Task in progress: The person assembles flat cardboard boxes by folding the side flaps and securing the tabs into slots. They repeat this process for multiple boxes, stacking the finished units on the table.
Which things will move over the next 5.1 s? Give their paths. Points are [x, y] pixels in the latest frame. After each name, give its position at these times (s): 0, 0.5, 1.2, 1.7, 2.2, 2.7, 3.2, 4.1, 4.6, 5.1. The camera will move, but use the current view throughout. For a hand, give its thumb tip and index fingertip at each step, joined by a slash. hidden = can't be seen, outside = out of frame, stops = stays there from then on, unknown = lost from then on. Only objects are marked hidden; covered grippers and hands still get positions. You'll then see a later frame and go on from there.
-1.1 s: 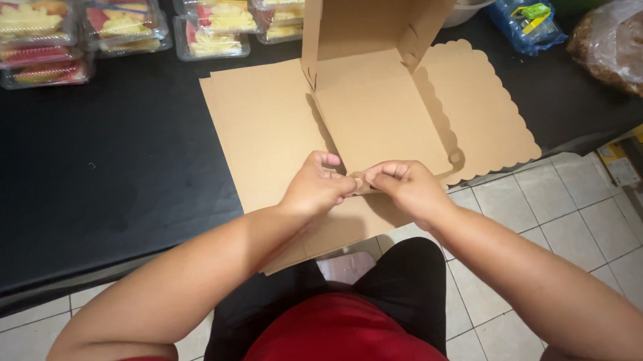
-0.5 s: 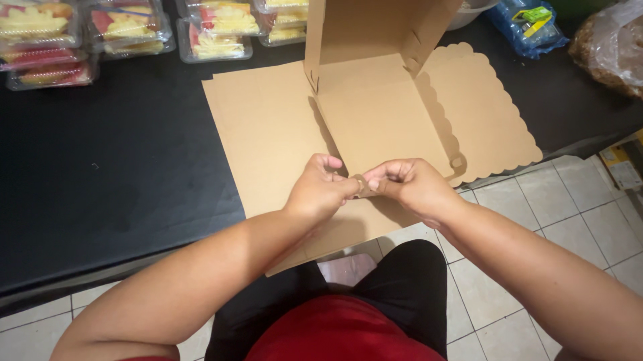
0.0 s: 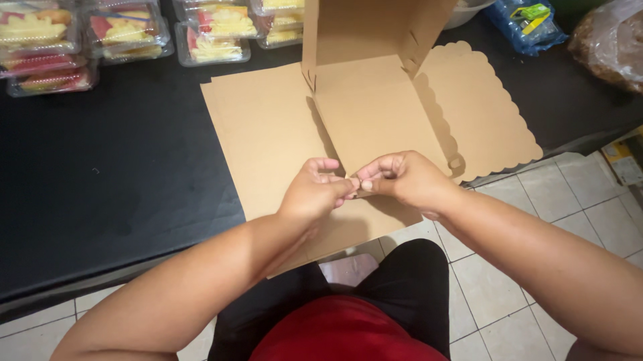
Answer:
brown cardboard box with scalloped lid: [377, 93] [375, 94] [363, 90] [362, 93] [360, 92] [360, 92] [360, 91] [358, 90] [346, 90] [335, 89]
left hand: [356, 181]/[337, 164] [342, 175]/[336, 171] [314, 182]/[288, 153] [301, 176]/[270, 135] [298, 177]/[273, 134] [303, 179]/[270, 131] [306, 180]/[272, 132] [292, 171]/[278, 143] [311, 206]/[258, 129] [269, 117]/[218, 70]
right hand: [366, 184]/[359, 181] [354, 183]/[353, 185] [302, 167]/[302, 169] [300, 166]/[300, 170] [292, 167]/[295, 170] [296, 164]/[298, 171] [295, 165]/[299, 169] [287, 162]/[278, 154] unknown

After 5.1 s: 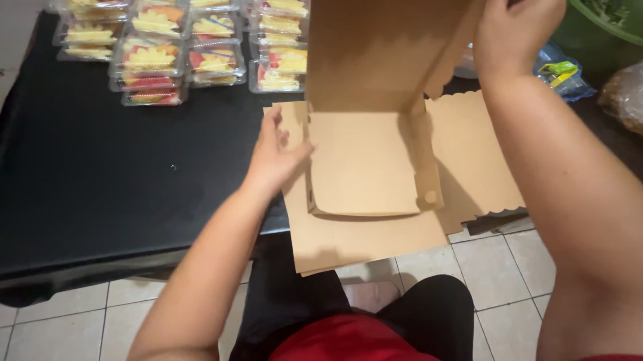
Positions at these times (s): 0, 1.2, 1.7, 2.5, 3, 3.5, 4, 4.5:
brown cardboard box with scalloped lid: [370, 122] [360, 137] [358, 161] [347, 157] [348, 155] stops
left hand: [313, 142]/[276, 104] [300, 98]/[303, 87] [273, 131]/[291, 107] [307, 218]/[278, 182] [302, 200]/[286, 183] [296, 192]/[289, 183] [296, 190]/[286, 187] [304, 179]/[298, 147]
right hand: outside [412, 98]/[409, 99] [426, 140]/[411, 119] [384, 204]/[397, 147] [333, 209]/[312, 158] [328, 207]/[310, 163] [330, 215]/[308, 170] [379, 170]/[392, 129]

